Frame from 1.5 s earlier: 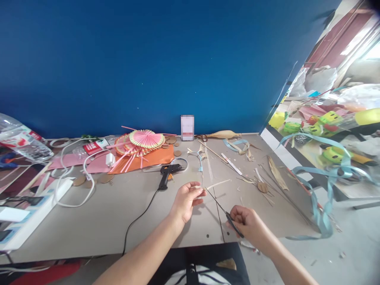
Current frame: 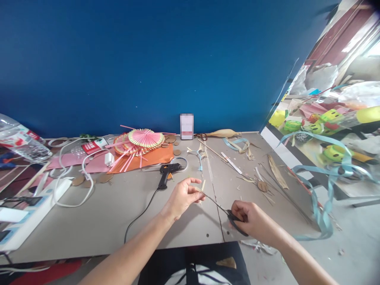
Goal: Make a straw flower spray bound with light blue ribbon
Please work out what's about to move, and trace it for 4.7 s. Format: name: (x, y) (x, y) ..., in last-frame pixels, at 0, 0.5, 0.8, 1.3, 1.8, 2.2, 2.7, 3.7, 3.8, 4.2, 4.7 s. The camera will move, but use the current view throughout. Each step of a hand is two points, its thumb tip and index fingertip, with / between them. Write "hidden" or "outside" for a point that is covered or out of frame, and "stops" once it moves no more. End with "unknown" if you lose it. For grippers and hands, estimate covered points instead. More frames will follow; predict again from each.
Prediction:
black-handled scissors: (227, 213) (227, 213) (226, 212) (225, 212) (225, 212) (224, 212) (223, 212) (241, 209) (241, 208) (242, 212) (242, 212)
left hand: (205, 193)/(201, 184) (206, 196)/(204, 185) (206, 196)/(204, 185) (209, 199)/(206, 188) (203, 192)/(202, 195) (203, 195)/(203, 197) (204, 194)/(203, 198) (198, 191)/(198, 192) (199, 192)/(197, 192) (207, 195)/(204, 196) (204, 192)/(202, 194)
right hand: (230, 223)/(238, 221) (230, 223)/(238, 221) (231, 222)/(240, 221) (228, 221)/(238, 221) (227, 221)/(236, 220) (228, 223)/(237, 221) (226, 222)/(236, 221) (255, 221)/(254, 213) (250, 216)/(248, 208) (211, 196)/(211, 199) (217, 160)/(216, 163)

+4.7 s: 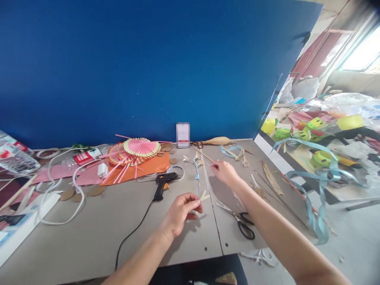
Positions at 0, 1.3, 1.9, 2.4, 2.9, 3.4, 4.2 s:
pale flat straw strip: (203, 197) (206, 191) (205, 198) (203, 200) (205, 199) (200, 209) (207, 198)
long round straw stalk: (208, 158) (194, 177) (193, 191) (205, 176) (187, 194) (239, 167) (219, 179)
left hand: (201, 202)/(199, 204) (206, 196)/(205, 198) (203, 214)/(205, 218) (195, 204)/(197, 209) (201, 216)/(202, 220) (188, 223)/(189, 233) (207, 213)/(205, 205)
right hand: (213, 169)/(212, 172) (206, 189)/(208, 202) (210, 205)/(214, 223) (220, 189)/(220, 202) (206, 209)/(211, 224) (241, 192)/(242, 209) (210, 203)/(214, 208)

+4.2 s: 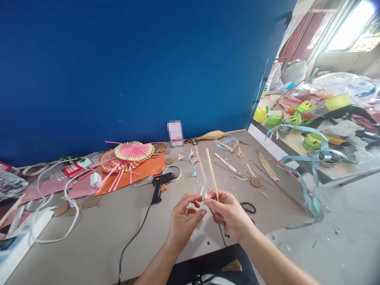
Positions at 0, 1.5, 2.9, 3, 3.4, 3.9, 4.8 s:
pale flat straw strip: (203, 195) (198, 201) (203, 192) (198, 194) (199, 195) (192, 190) (197, 190)
long round straw stalk: (213, 174) (229, 184) stops
left hand: (205, 210)/(203, 201) (190, 202)/(189, 206) (195, 204)/(197, 209) (194, 199)/(198, 205) (200, 204)/(199, 208) (197, 202)/(195, 207) (200, 203)/(200, 206)
right hand: (206, 200)/(211, 204) (209, 206)/(206, 195) (209, 195)/(206, 196) (208, 202)/(201, 206) (209, 210)/(200, 212) (199, 208)/(203, 215) (201, 205)/(204, 213)

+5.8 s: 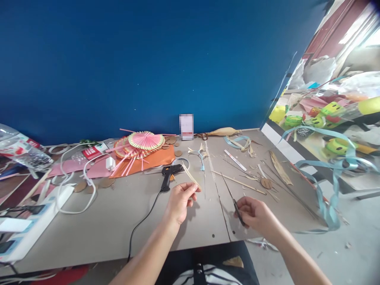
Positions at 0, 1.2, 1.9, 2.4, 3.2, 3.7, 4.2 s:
black-handled scissors: (235, 203) (220, 206) (222, 206) (223, 206) stops
left hand: (198, 185)/(199, 190) (203, 186)/(204, 191) (204, 187)/(205, 192) (203, 187)/(206, 192) (206, 190)/(208, 195) stops
right hand: (238, 213)/(238, 212) (220, 218)/(226, 215) (222, 217)/(230, 216) (222, 217)/(231, 216) (224, 217)/(233, 216) stops

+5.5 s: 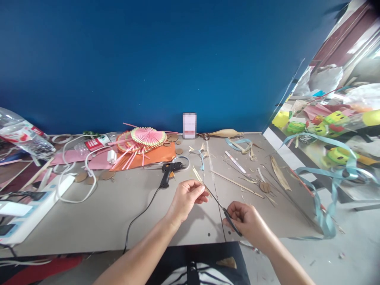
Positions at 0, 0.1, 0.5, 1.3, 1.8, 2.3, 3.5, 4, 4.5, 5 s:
black-handled scissors: (223, 209) (223, 209) (225, 208) (226, 207) (231, 209) (233, 210) (231, 209) (230, 209) (228, 207) (227, 207)
pale flat straw strip: (198, 176) (198, 175) (199, 175) (203, 175) (205, 182) (204, 184) (204, 183) (206, 184) (206, 184) (208, 182)
left hand: (205, 186)/(205, 191) (205, 186)/(205, 191) (206, 185)/(206, 191) (208, 186)/(208, 191) (206, 190)/(205, 193) (203, 192)/(201, 194) (203, 192)/(200, 195) (204, 194)/(201, 197) (205, 189)/(204, 193) (203, 189)/(202, 190)
right hand: (222, 220)/(231, 221) (222, 220)/(232, 221) (223, 219)/(233, 220) (226, 218)/(233, 220) (230, 219)/(238, 220) (235, 220)/(240, 219) (235, 220)/(241, 218) (237, 219)/(240, 219) (231, 216)/(237, 217) (227, 214)/(235, 217)

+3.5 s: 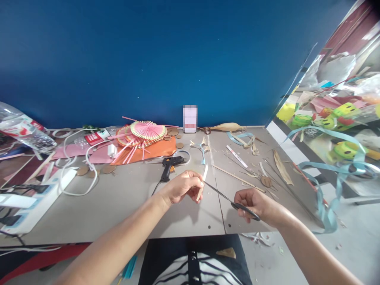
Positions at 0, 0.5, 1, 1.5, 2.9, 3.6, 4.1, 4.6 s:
black-handled scissors: (232, 203) (231, 203) (229, 201) (227, 201) (218, 201) (219, 200) (220, 195) (220, 194)
left hand: (203, 187)/(200, 189) (204, 188)/(201, 191) (206, 184)/(204, 188) (203, 183)/(203, 184) (199, 178)/(198, 180) (199, 178)/(198, 180) (202, 173)/(201, 175) (201, 173)/(200, 174)
right hand: (236, 214)/(241, 212) (237, 214)/(241, 213) (231, 210)/(237, 211) (227, 208)/(235, 211) (216, 206)/(223, 212) (219, 205)/(224, 211) (220, 199)/(226, 206) (220, 199)/(226, 205)

